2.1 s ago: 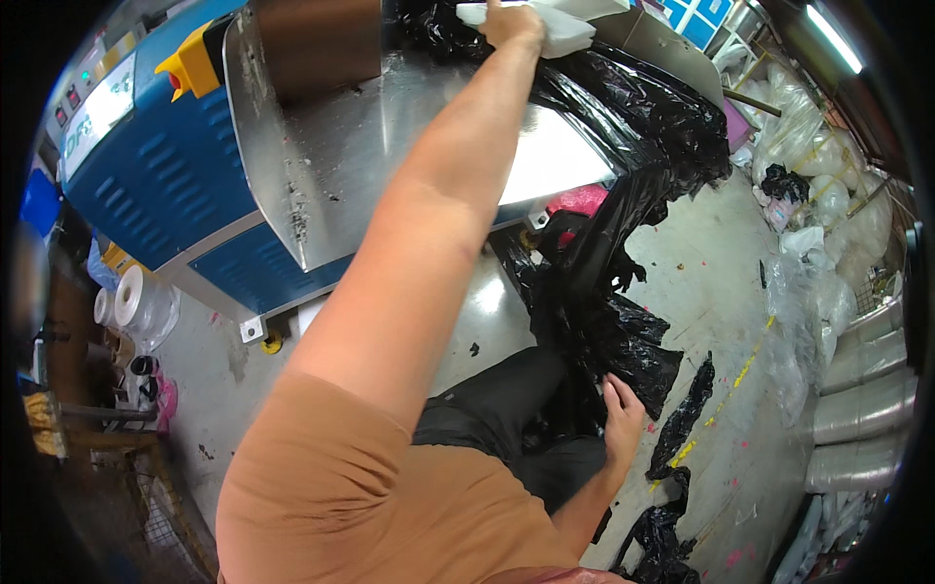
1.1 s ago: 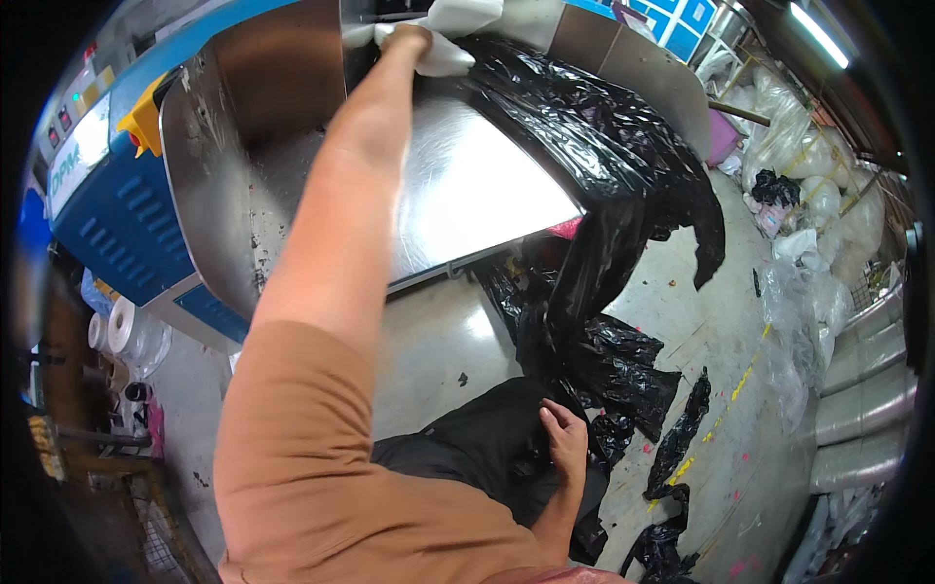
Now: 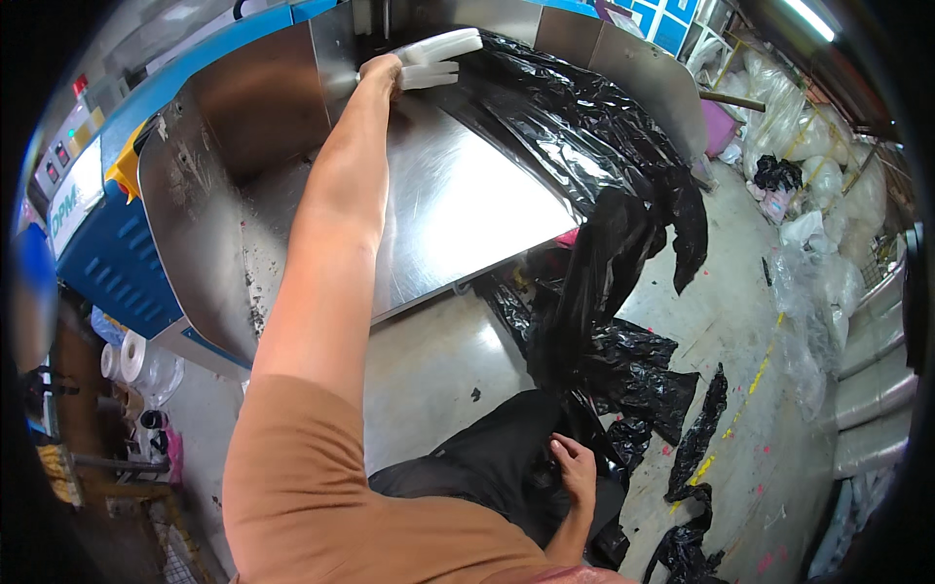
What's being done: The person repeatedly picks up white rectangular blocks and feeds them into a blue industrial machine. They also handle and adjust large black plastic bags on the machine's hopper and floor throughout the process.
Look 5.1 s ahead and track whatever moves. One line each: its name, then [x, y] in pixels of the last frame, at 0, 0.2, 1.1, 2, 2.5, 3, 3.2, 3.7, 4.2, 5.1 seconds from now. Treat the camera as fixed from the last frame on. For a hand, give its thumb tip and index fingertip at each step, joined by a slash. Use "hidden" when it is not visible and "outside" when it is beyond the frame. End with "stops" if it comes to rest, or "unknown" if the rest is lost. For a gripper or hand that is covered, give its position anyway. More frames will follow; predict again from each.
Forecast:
white foam block: [434, 58] [410, 50] [440, 56] [473, 33] [463, 33] [436, 11] [452, 25] [494, 65] [436, 69] [620, 118]
long black plastic sheet: [599, 153] [580, 140] [592, 162] [594, 165] [594, 163] [601, 183] [596, 179] [582, 181] [505, 156] [553, 213]
left hand: [394, 68]/[393, 72] [369, 60]/[374, 65] [407, 45]/[405, 53] [456, 29]/[433, 35] [434, 29]/[439, 41] outside outside [488, 85]/[444, 72] [430, 77]/[416, 80] unknown
right hand: [554, 444]/[554, 437] [552, 440]/[551, 431] [555, 450]/[555, 445] [556, 454]/[554, 448] [559, 460]/[558, 455] [554, 458]/[553, 454] [554, 459]/[553, 454] [555, 458]/[552, 454] [547, 460]/[547, 457] [600, 484]/[601, 478]

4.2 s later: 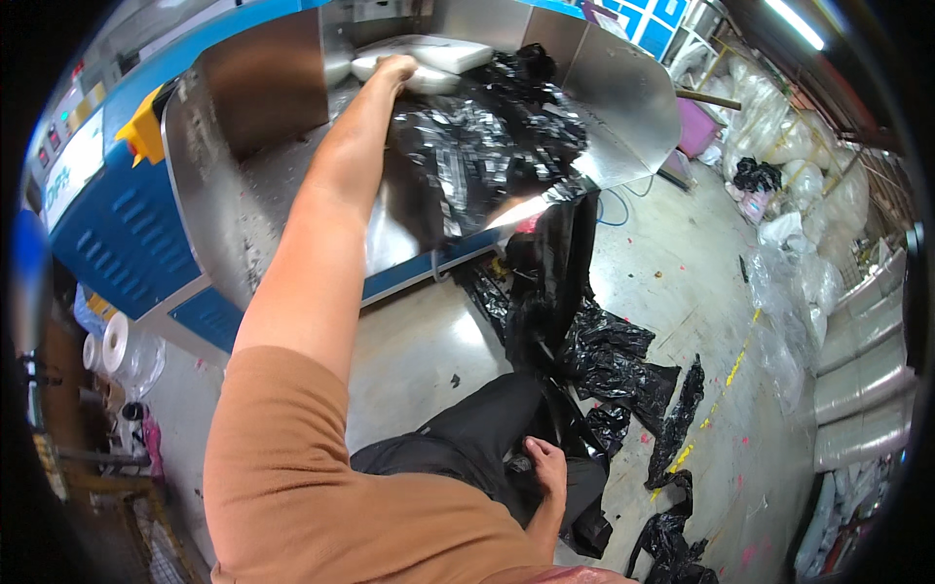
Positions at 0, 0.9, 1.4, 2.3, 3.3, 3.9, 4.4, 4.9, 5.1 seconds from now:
white foam block: [427, 61] [601, 109] [794, 246] [643, 415] [682, 531] outside outside outside outside
long black plastic sheet: [489, 146] [692, 395] stops
right hand: [529, 443]/[528, 440] [582, 464]/[583, 459] [606, 513]/[600, 509] [545, 538]/[542, 534] [669, 549]/[665, 546] outside outside outside outside

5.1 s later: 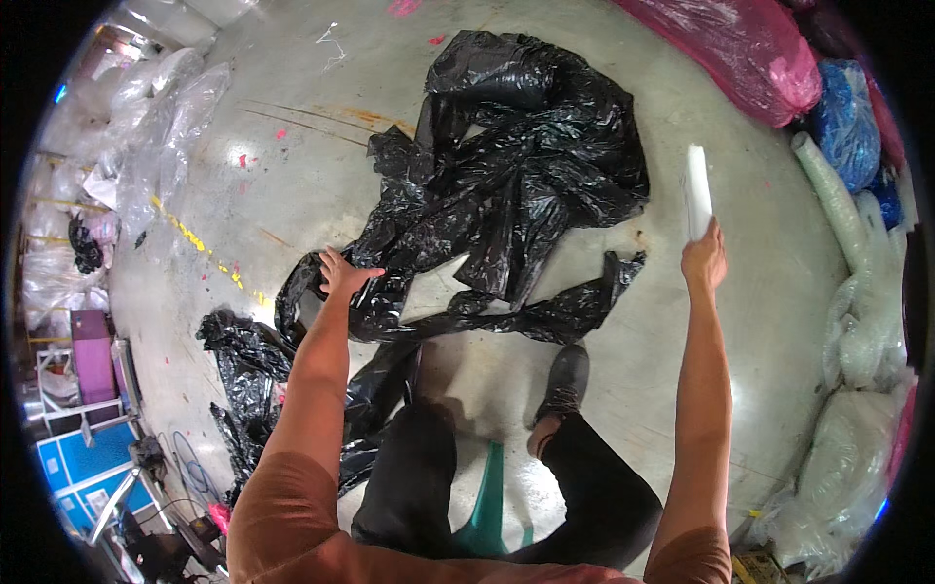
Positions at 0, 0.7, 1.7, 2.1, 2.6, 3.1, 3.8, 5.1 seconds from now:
white foam block: [698, 193] [557, 272] [499, 370] [462, 341] [532, 328] [563, 343] [568, 339] [561, 468]
large crumpled black plastic sheet: [504, 168] [510, 180] [384, 309] [360, 334] [394, 276] [394, 276] [401, 270] hidden
left hand: [381, 273]/[324, 247] [495, 277]/[480, 263] [250, 581]/[245, 575] [228, 402]/[212, 377] [328, 277]/[313, 230] [340, 275]/[305, 239] [367, 270]/[362, 255] unknown
right hand: [692, 245]/[705, 220] [549, 312]/[541, 286] [557, 419]/[549, 367] [494, 369]/[501, 318] [571, 372]/[579, 319] [610, 390]/[617, 340] [616, 386]/[621, 335] [556, 490]/[598, 472]

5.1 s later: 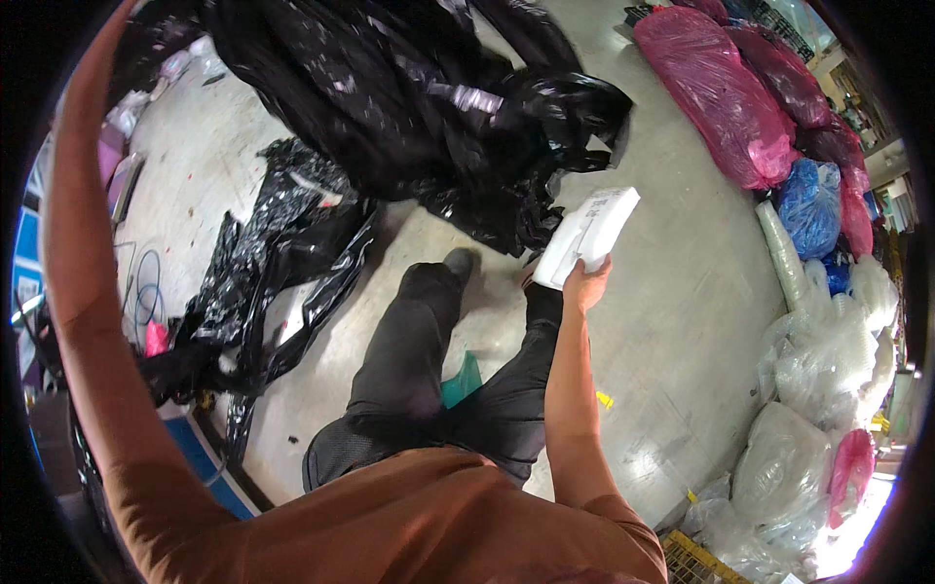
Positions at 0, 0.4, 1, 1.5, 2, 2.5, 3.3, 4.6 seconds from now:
white foam block: [587, 237] [532, 273] [375, 240] [309, 287] [328, 263] [258, 275] [159, 164] hidden
large crumpled black plastic sheet: hidden [134, 263] [61, 424] [143, 496] [125, 467] [132, 478] [117, 482] [137, 521]
right hand: [581, 257]/[608, 252] [530, 300]/[566, 295] [381, 265]/[413, 246] [315, 296]/[332, 272] [338, 278]/[363, 258] [288, 307]/[292, 289] [275, 241]/[282, 226] unknown

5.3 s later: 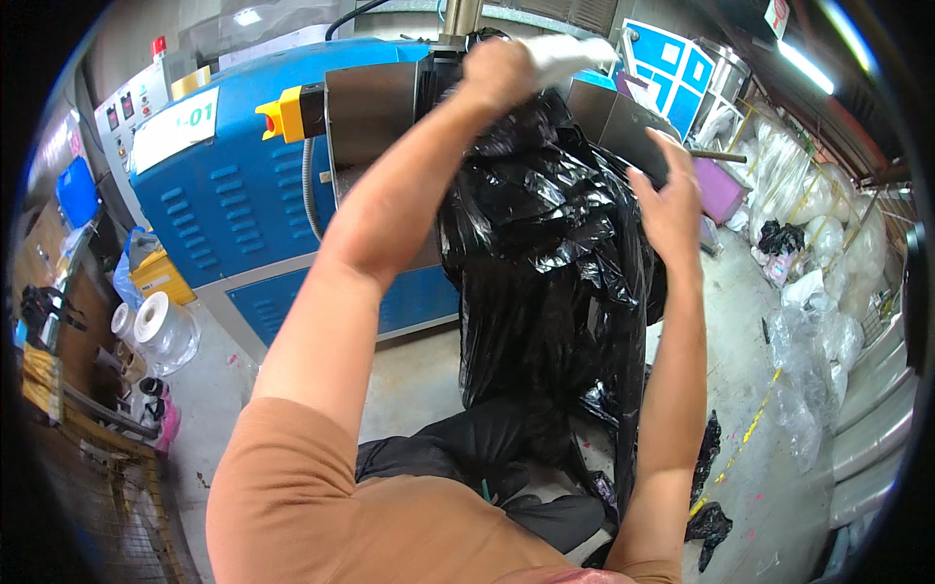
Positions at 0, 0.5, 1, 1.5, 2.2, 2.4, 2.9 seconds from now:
white foam block: [558, 58] [507, 75] [461, 71] [501, 26] [528, 135] [508, 114] [466, 69]
large crumpled black plastic sheet: [548, 241] [541, 233] [527, 212] [536, 211] [557, 265] [549, 250] [532, 222]
left hand: [522, 75]/[509, 68] [475, 89]/[470, 78] [431, 88]/[426, 84] [482, 43]/[467, 34] [501, 138]/[499, 134] [469, 122]/[471, 112] [462, 57]/[445, 55]
right hand: [639, 171]/[654, 132] [675, 418]/[687, 403] [604, 524]/[616, 525] [592, 500]/[610, 504] [591, 500]/[607, 503] [592, 512]/[608, 515] [589, 499]/[605, 502]

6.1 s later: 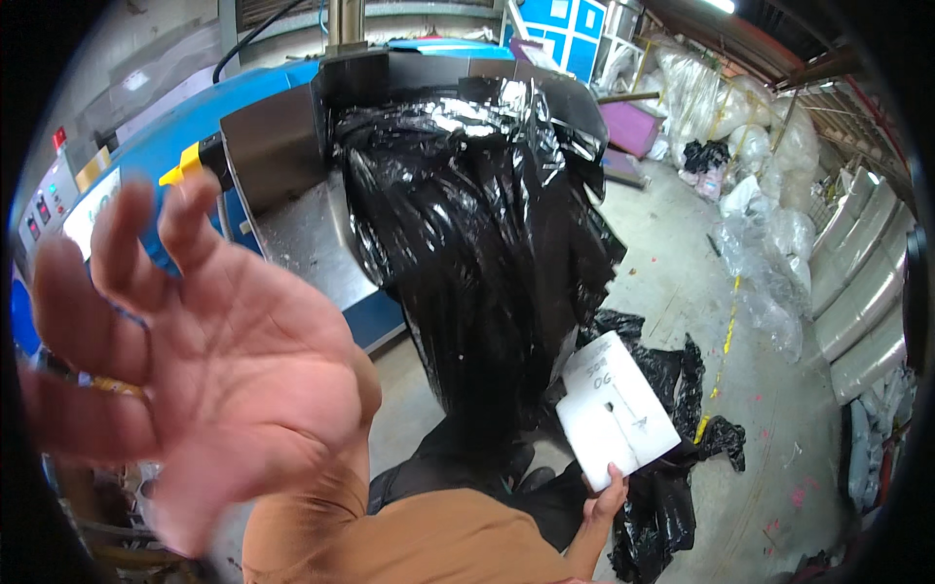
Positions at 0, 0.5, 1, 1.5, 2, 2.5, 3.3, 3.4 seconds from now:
white foam block: [614, 409] [602, 423] [595, 424] [607, 421] [596, 412] [596, 416] [628, 429] [631, 427]
right hand: [613, 466]/[615, 455] [603, 473]/[600, 463] [594, 472]/[594, 463] [601, 475]/[599, 465] [597, 468]/[592, 457] [596, 475]/[591, 462] [627, 480]/[618, 473] [628, 480]/[619, 474]

